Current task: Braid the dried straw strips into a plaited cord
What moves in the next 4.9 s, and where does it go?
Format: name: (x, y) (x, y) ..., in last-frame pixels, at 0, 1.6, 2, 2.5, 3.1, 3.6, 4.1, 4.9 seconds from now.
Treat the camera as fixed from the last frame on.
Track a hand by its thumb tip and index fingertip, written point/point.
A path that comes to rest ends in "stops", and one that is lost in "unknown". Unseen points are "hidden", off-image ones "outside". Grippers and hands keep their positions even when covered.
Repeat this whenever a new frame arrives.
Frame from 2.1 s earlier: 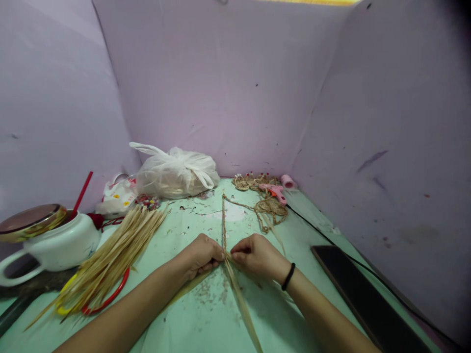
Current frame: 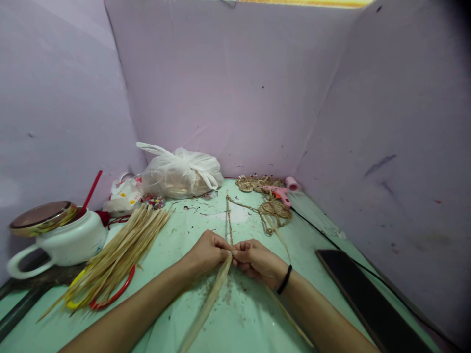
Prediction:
left hand: (231, 258)/(235, 264) (233, 275)/(236, 277) (231, 251)/(233, 249) (233, 260)/(231, 266) (230, 263)/(232, 268) (231, 262)/(231, 264) (231, 262)/(230, 264) (240, 270)/(235, 281)
right hand: (231, 256)/(236, 259) (231, 260)/(232, 260) (233, 257)/(236, 261) (237, 261)/(236, 261) (243, 264)/(243, 272) (239, 264)/(237, 271) (234, 262)/(235, 265) (234, 263)/(235, 264)

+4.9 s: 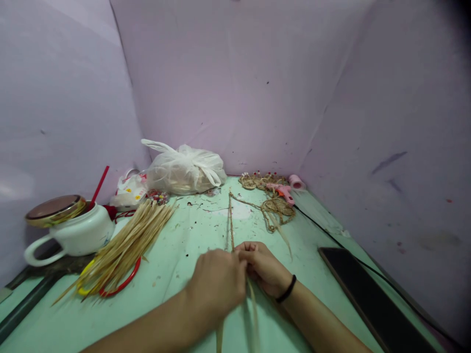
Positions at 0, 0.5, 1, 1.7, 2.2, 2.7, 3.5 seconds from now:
left hand: (242, 264)/(237, 275) (233, 260)/(230, 263) (233, 260)/(229, 264) (232, 261)/(233, 264) (233, 277)/(233, 281) (235, 260)/(239, 265) (234, 266)/(232, 269)
right hand: (236, 258)/(237, 259) (237, 261)/(237, 260) (238, 267)/(234, 274) (236, 261)/(238, 264) (235, 262)/(238, 263) (235, 261)/(238, 263) (237, 279)/(235, 286)

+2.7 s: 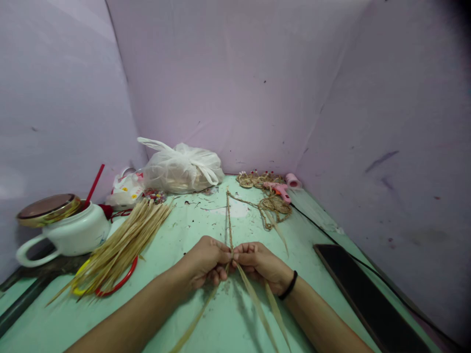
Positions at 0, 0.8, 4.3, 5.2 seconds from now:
braided straw cord: (230, 231) (232, 232) (240, 201) (190, 197)
left hand: (232, 258)/(236, 263) (231, 263)/(229, 266) (208, 230)/(210, 238) (202, 220)/(204, 222)
right hand: (232, 259)/(235, 260) (234, 276)/(232, 284) (248, 173)/(251, 175) (191, 192)/(198, 203)

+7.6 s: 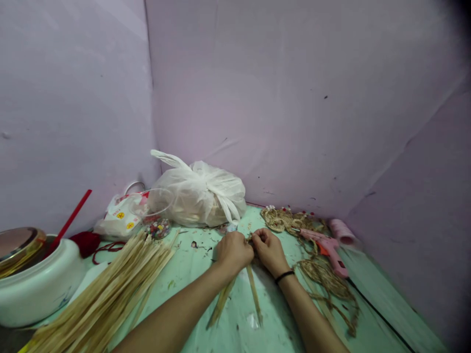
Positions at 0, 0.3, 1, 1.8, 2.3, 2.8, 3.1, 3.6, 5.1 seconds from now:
left hand: (244, 246)/(245, 250) (245, 241)/(244, 242) (246, 244)/(242, 245) (243, 244)/(243, 248) (247, 245)/(244, 251) (246, 247)/(244, 244) (248, 246)/(245, 242) (248, 250)/(246, 249) (254, 265)/(253, 264)
right hand: (253, 234)/(253, 239) (253, 231)/(252, 236) (256, 243)/(254, 245) (260, 257)/(255, 260) (250, 240)/(249, 244) (253, 241)/(246, 234) (252, 236)/(245, 235) (269, 238)/(261, 231) (253, 254)/(253, 252)

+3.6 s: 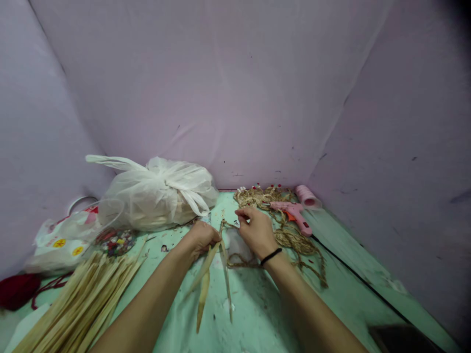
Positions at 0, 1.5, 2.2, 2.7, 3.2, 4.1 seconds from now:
left hand: (220, 240)/(217, 239) (227, 252)/(226, 251) (221, 242)/(219, 244) (226, 241)/(223, 243) (224, 240)/(219, 241) (227, 251)/(226, 252)
right hand: (239, 222)/(232, 216) (226, 241)/(225, 240) (226, 242)/(225, 245) (232, 245)/(231, 251) (227, 232)/(226, 235) (227, 245)/(228, 244)

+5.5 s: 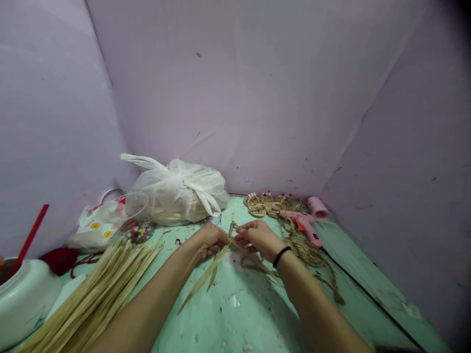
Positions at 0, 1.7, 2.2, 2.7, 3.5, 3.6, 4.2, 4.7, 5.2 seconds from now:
dried straw strip: hidden (145, 264) (174, 264) (201, 265) (233, 294) (233, 294) (246, 293) (256, 296) (253, 301)
left hand: (230, 242)/(223, 241) (162, 243)/(164, 238) (215, 235)/(217, 237) (224, 246)/(225, 245) unknown
right hand: (239, 234)/(237, 234) (234, 244)/(236, 246) (234, 243)/(235, 246) (235, 243)/(235, 244) (236, 244)/(233, 245) (236, 244)/(233, 245) (236, 244)/(235, 245) (238, 244)/(239, 246) (237, 249)/(233, 255)

